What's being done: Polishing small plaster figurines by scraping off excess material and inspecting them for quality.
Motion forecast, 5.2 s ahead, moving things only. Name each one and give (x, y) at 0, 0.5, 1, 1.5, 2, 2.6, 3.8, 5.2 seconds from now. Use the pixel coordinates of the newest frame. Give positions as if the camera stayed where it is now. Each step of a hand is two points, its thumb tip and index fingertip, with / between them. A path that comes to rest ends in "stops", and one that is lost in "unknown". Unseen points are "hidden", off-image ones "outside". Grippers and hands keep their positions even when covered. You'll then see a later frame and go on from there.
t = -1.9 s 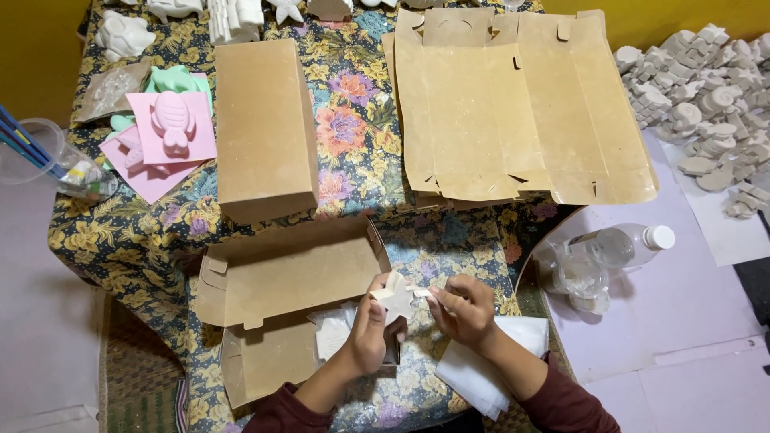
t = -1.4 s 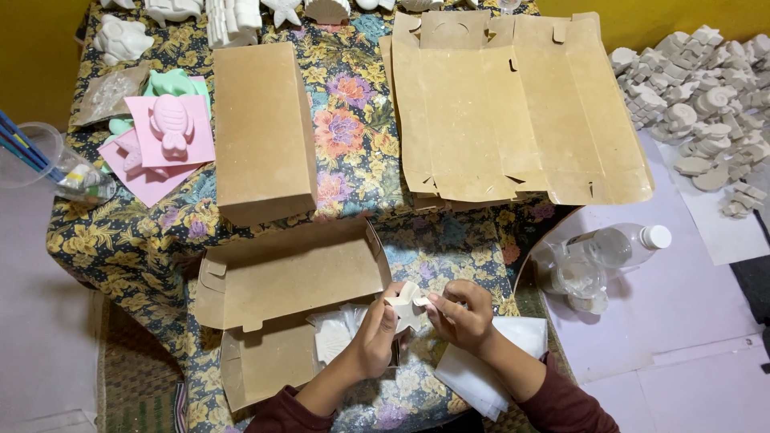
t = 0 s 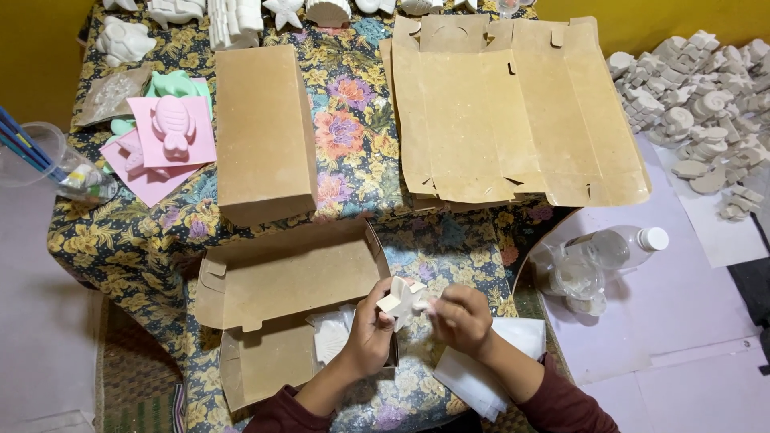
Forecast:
small white scraping tool: (422, 306) (420, 306) (422, 291) (424, 301) (425, 284) (422, 301) (420, 310) (423, 290)
left hand: (387, 315)/(411, 282) (387, 313)/(411, 286) (386, 308)/(407, 285) (390, 301)/(415, 290) (400, 306)/(420, 273) (405, 309)/(420, 274) (411, 310)/(412, 282) (398, 306)/(403, 271)

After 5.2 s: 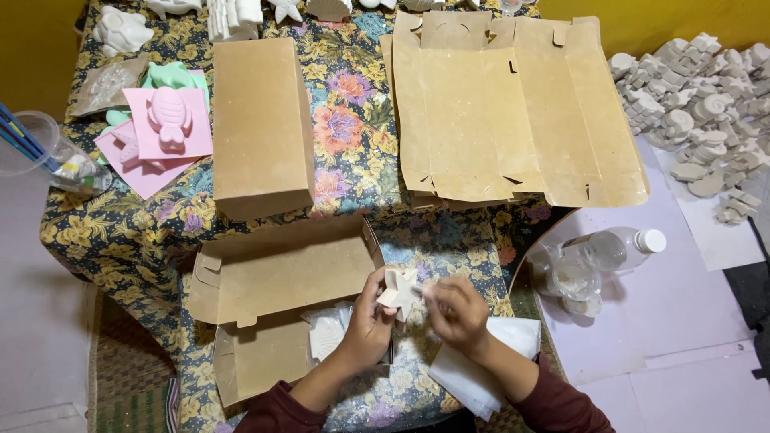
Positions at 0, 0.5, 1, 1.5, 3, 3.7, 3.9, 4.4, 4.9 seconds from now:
small white scraping tool: (420, 289) (424, 294) (429, 300) (434, 306) (418, 291) (419, 283) (419, 284) (420, 283) (411, 294)
left hand: (395, 304)/(401, 269) (391, 303)/(408, 267) (378, 288)/(408, 274) (384, 293)/(416, 278) (377, 277)/(415, 263) (381, 276)/(417, 298) (378, 277)/(418, 286) (382, 278)/(415, 293) (366, 273)/(402, 272)
right hand: (426, 298)/(434, 299) (428, 297)/(432, 295) (430, 324)/(415, 281) (433, 314)/(431, 280) (426, 292)/(423, 283) (427, 288)/(425, 279) (425, 288)/(425, 280) (427, 290)/(426, 282) (420, 297)/(417, 287)

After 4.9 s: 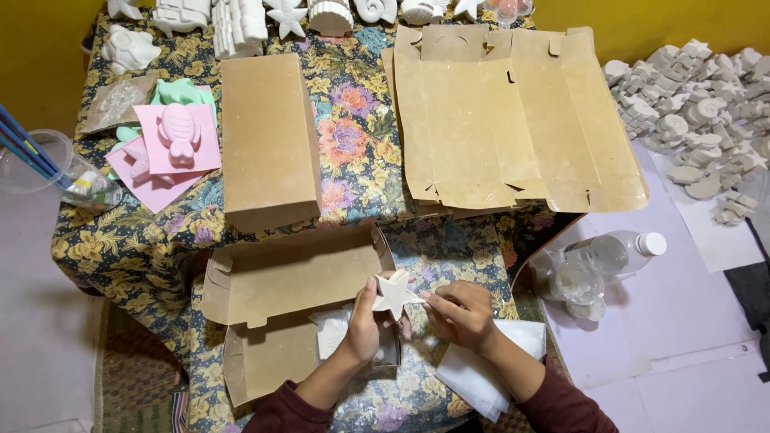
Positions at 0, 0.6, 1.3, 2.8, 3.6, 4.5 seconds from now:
small white scraping tool: (417, 301) (427, 284) (422, 291) (422, 293) (435, 316) (447, 305)
left hand: (373, 282)/(408, 280) (378, 290)/(402, 264) (395, 297)/(402, 267) (397, 300)/(401, 268) (379, 294)/(412, 278) (398, 303)/(399, 269)
right hand: (427, 304)/(423, 294) (437, 294)/(438, 285) (431, 294)/(430, 289) (435, 294)/(431, 289) (426, 321)/(429, 305) (452, 312)/(441, 284)

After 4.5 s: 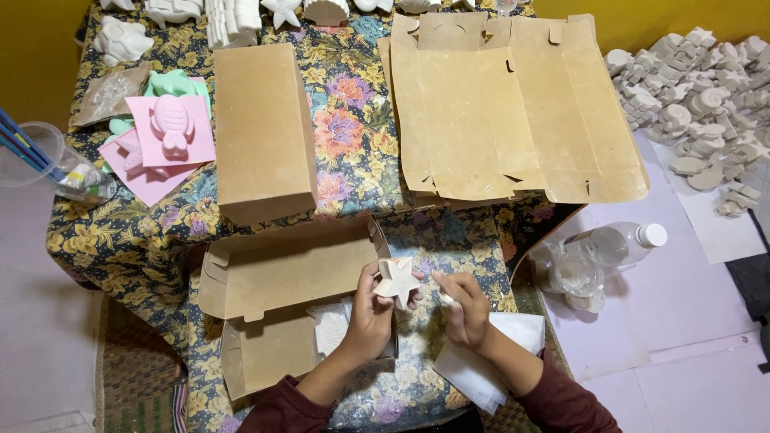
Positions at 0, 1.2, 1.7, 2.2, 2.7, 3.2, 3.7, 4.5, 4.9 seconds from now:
white plaster starfish figurine: (397, 281) (412, 286) (406, 283) (369, 271) (379, 270) (374, 267) (377, 265) (401, 271) (380, 265)
small white scraping tool: (445, 297) (427, 284) (414, 280) (391, 276) (388, 277) (391, 275) (394, 282) (427, 290) (421, 276)
left hand: (396, 295)/(396, 261) (408, 303)/(413, 268) (406, 292)/(407, 254) (347, 269)/(380, 244) (357, 275)/(387, 270) (353, 271)/(384, 263) (356, 274)/(381, 256) (392, 279)/(401, 266) (367, 270)/(383, 265)
right hand: (450, 304)/(439, 276) (437, 290)/(438, 294) (426, 289)/(425, 279) (403, 281)/(398, 276) (405, 281)/(399, 275) (401, 284)/(398, 277) (397, 287)/(399, 273) (396, 289)/(409, 246) (429, 278)/(414, 262)

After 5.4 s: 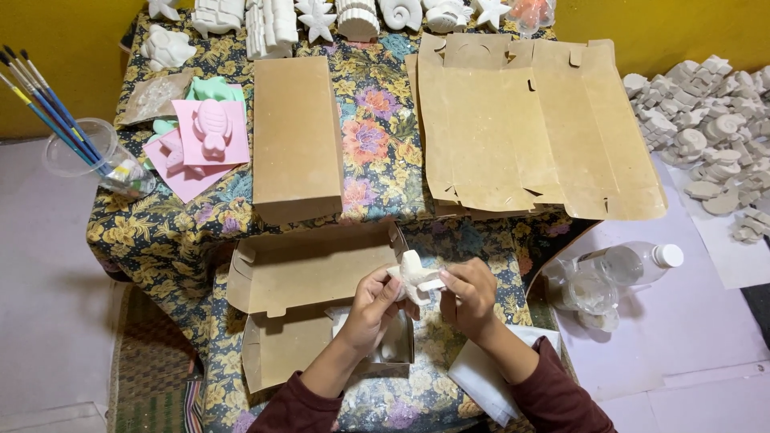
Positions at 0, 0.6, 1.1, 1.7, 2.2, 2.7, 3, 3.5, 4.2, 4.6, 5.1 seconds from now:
white plaster starfish figurine: (411, 278) (409, 278) (409, 277) (408, 281) (405, 282) (402, 282) (403, 282) (404, 281) (412, 295) stops
small white scraping tool: (432, 285) (434, 281) (450, 295) (429, 288) (428, 274) (428, 277) (421, 286) (446, 274) (425, 297) (428, 287) (435, 283)
left hand: (396, 278)/(412, 275) (390, 273)/(410, 274) (391, 274)/(408, 272) (385, 275)/(411, 283) (388, 274)/(410, 280) (386, 275)/(408, 280) (385, 274)/(408, 280) (400, 284)/(404, 285) (393, 280)/(411, 291) (394, 283)/(415, 295) (396, 282)/(416, 298)

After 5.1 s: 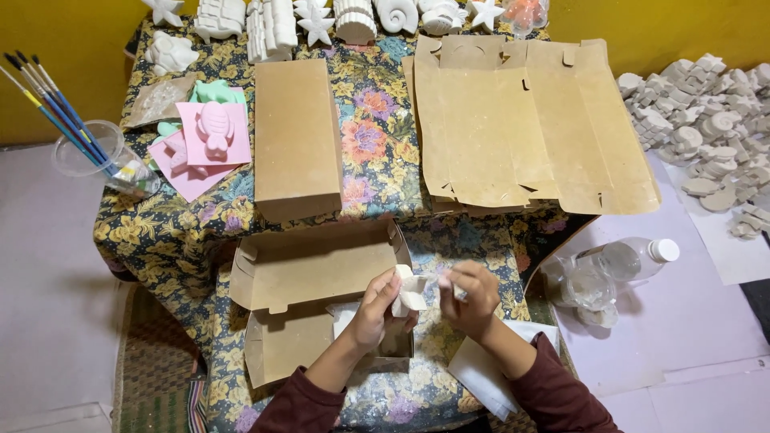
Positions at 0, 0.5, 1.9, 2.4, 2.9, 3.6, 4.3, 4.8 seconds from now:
small white scraping tool: (433, 277) (416, 289) (427, 282) (418, 293) (423, 286) (430, 282) (423, 282) (425, 291)
left hand: (395, 276)/(415, 291) (387, 274)/(410, 284) (377, 267)/(403, 288) (387, 268)/(410, 291) (387, 265)/(412, 296) (398, 272)/(416, 308) (419, 282)/(422, 289) (391, 270)/(411, 285)
right hand: (439, 283)/(442, 274) (429, 290)/(430, 283) (437, 284)/(437, 279) (434, 293)/(431, 288) (436, 288)/(433, 282) (434, 286)/(434, 280) (411, 314)/(418, 269) (434, 315)/(430, 281)

